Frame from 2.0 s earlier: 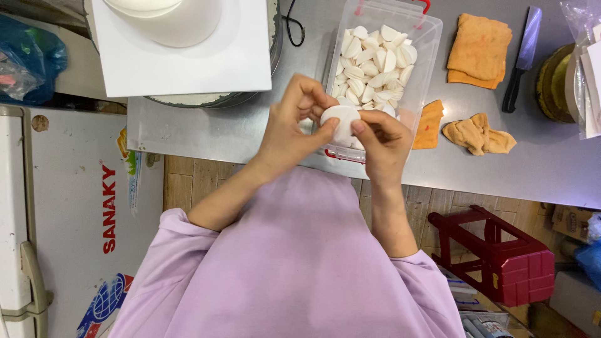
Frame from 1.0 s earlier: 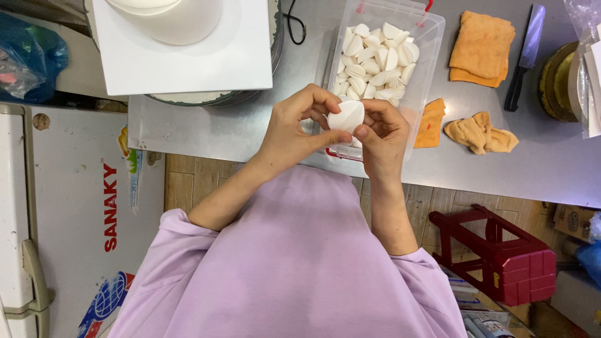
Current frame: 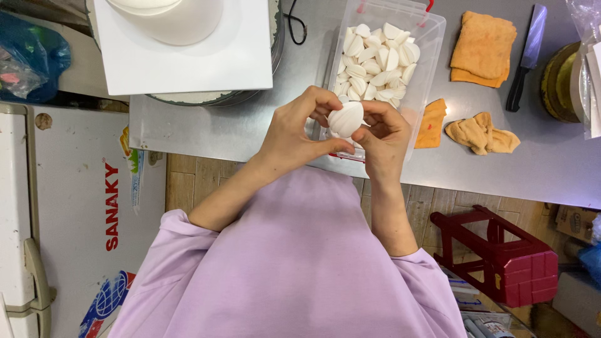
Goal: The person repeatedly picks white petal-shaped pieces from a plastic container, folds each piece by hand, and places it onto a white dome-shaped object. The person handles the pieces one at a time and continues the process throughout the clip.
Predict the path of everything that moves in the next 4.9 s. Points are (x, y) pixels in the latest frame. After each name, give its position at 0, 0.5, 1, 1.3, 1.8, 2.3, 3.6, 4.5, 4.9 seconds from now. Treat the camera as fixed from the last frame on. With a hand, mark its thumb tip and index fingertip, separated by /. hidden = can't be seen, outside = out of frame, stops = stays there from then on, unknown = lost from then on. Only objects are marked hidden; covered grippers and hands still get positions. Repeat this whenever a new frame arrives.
white layered petal piece: (346, 119) (348, 121) (339, 121) (342, 124) (342, 122) (339, 115) (348, 114) (346, 118) (345, 136)
left hand: (350, 148)/(335, 110) (345, 130)/(339, 104) (335, 120)/(338, 101) (346, 150)/(343, 103) (341, 148)/(341, 102) (335, 127)/(339, 97) (333, 134)/(357, 108) (346, 130)/(350, 93) (339, 165)/(350, 118)
right hand: (356, 133)/(360, 109) (357, 133)/(360, 107) (353, 123)/(350, 113) (356, 141)/(356, 110) (351, 138)/(357, 110) (348, 127)/(352, 103) (340, 126)/(349, 98) (329, 140)/(351, 107) (361, 150)/(351, 116)

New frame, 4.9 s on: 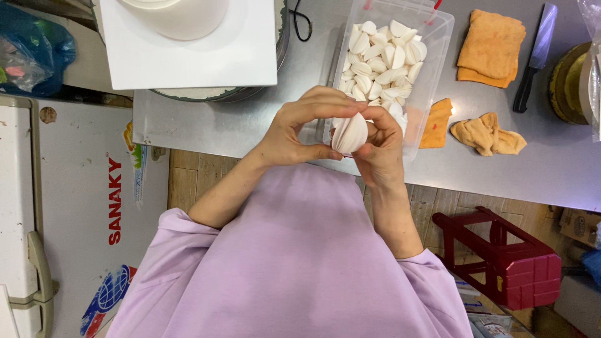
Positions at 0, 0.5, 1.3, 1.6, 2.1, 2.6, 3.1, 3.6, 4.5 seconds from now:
white layered petal piece: (349, 133) (344, 138) (330, 245) (314, 265) (327, 270) (299, 256) (268, 212) (233, 180) (237, 162)
left hand: (342, 162)/(355, 115) (349, 159)/(361, 127) (306, 259)/(354, 252) (302, 275)/(330, 274) (303, 298)/(351, 299) (276, 278)/(316, 266) (248, 228)/(276, 213) (219, 203)/(232, 176) (230, 146)/(229, 135)
right hand: (366, 148)/(355, 113) (357, 144)/(356, 119) (328, 258)/(338, 234) (300, 268)/(324, 252) (315, 266)/(338, 251) (298, 270)/(313, 230) (279, 225)/(292, 192) (245, 193)/(251, 159) (253, 173)/(259, 148)

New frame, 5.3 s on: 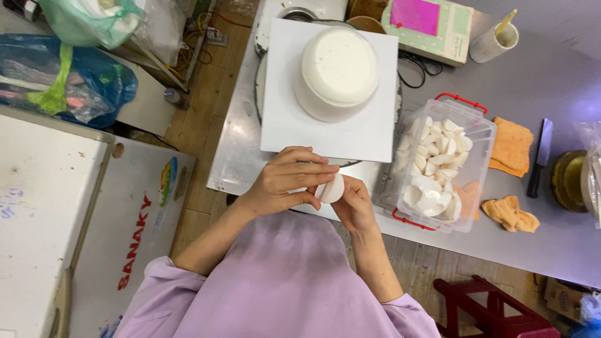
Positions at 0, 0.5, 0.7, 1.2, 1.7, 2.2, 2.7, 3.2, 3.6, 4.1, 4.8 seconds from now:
white layered petal piece: (330, 188) (254, 170) (251, 173) (284, 163) (300, 114) (312, 116) (317, 109) (312, 100) (315, 101) (322, 99) (322, 99)
square white board with white dome cake: (331, 89) (331, 89) (331, 89) (331, 89) (331, 89) (342, 82) stops
left hand: (322, 210)/(332, 176) (241, 185)/(245, 156) (235, 188)/(240, 158) (277, 169)/(284, 147) (297, 123)/(299, 100) (312, 121)/(314, 106) (315, 116)/(315, 99) (318, 114)/(308, 92) (316, 112)/(307, 96) (322, 119)/(311, 100) (329, 151)/(331, 142)
right hand: (349, 189)/(323, 185) (270, 172)/(262, 158) (271, 177)/(257, 162) (294, 169)/(295, 153) (331, 152)/(328, 137) (329, 153)/(325, 143) (307, 155)/(302, 144) (303, 157)/(299, 146) (322, 160)/(318, 150) (404, 164)/(402, 157) (428, 156)/(438, 150)

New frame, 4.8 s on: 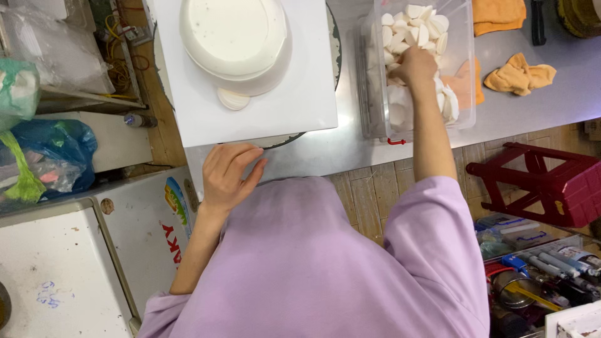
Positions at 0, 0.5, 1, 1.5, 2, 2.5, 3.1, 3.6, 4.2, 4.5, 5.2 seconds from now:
white layered petal piece: hidden (328, 142) (275, 162) (288, 162) (275, 165) (278, 169) (265, 163) (269, 172) (269, 167) (265, 166) (263, 166)
left hand: (265, 156)/(259, 151) (306, 174)/(307, 144) (281, 197)/(268, 143) (265, 168)/(265, 155) (276, 180)/(267, 155) (273, 180)/(267, 157) (265, 166)/(253, 150) (256, 174)/(258, 148) (267, 182)/(255, 162) (260, 172)/(252, 156) (272, 193)/(253, 157)
right hand: (389, 76)/(399, 65) (317, 152)/(336, 105) (283, 180)/(285, 140) (274, 179)/(279, 146) (271, 184)/(272, 155) (281, 183)/(268, 155) (268, 175)/(263, 153) (281, 159)/(280, 161) (277, 174)/(281, 155) (267, 173)/(272, 156) (277, 175)/(281, 152)

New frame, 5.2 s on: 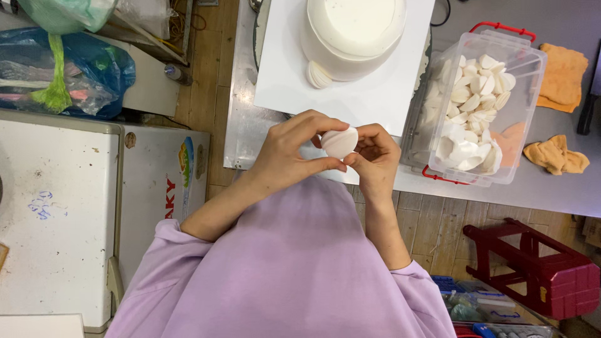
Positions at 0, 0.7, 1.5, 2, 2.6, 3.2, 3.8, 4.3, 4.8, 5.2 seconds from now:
white layered petal piece: (340, 142) (333, 143) (332, 149) (343, 148) (326, 150) (332, 143) (342, 141) (341, 154) (338, 157) (335, 150)
left hand: (343, 169)/(344, 128) (330, 139)/(328, 129) (343, 165)/(348, 123) (313, 184)/(340, 120) (326, 152)/(330, 141) (324, 144)/(329, 132) (332, 153)/(348, 119) (346, 183)/(351, 137) (336, 190)/(348, 140) (339, 167)/(344, 137)
right hand: (347, 156)/(352, 137) (335, 154)/(340, 143) (337, 157)/(346, 139) (337, 156)/(346, 142) (325, 155)/(333, 143) (333, 148)/(358, 142) (341, 144)/(365, 116) (349, 167)/(358, 113) (354, 163)/(355, 118) (343, 160)/(357, 115)

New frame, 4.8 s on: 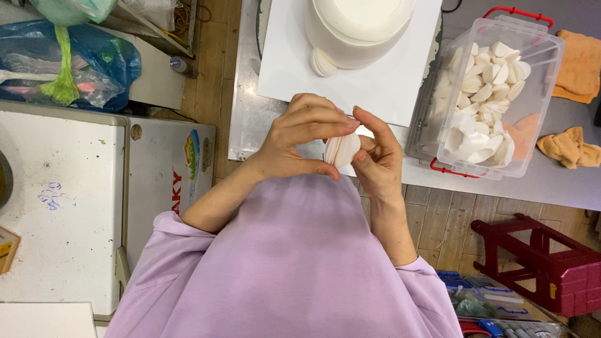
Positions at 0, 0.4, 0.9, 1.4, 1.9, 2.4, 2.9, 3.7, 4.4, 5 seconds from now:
white layered petal piece: (342, 149) (339, 142) (342, 147) (342, 127) (350, 101) (361, 82) (352, 107) (359, 76) (360, 74) (355, 74)
left hand: (339, 183)/(351, 132) (342, 160)/(347, 129) (339, 164)/(352, 131) (334, 145)/(341, 109) (314, 127)/(318, 91) (330, 149)/(336, 113) (344, 119)/(345, 100) (330, 121)/(327, 104) (329, 119)/(326, 104) (324, 83)/(316, 66)
right hand: (358, 156)/(359, 109) (346, 153)/(361, 106) (348, 149)/(367, 104) (333, 153)/(366, 112) (339, 113)/(364, 93) (348, 93)/(371, 81) (341, 112)/(366, 101) (350, 85)/(373, 73) (343, 82)/(375, 73) (352, 86)/(373, 77)

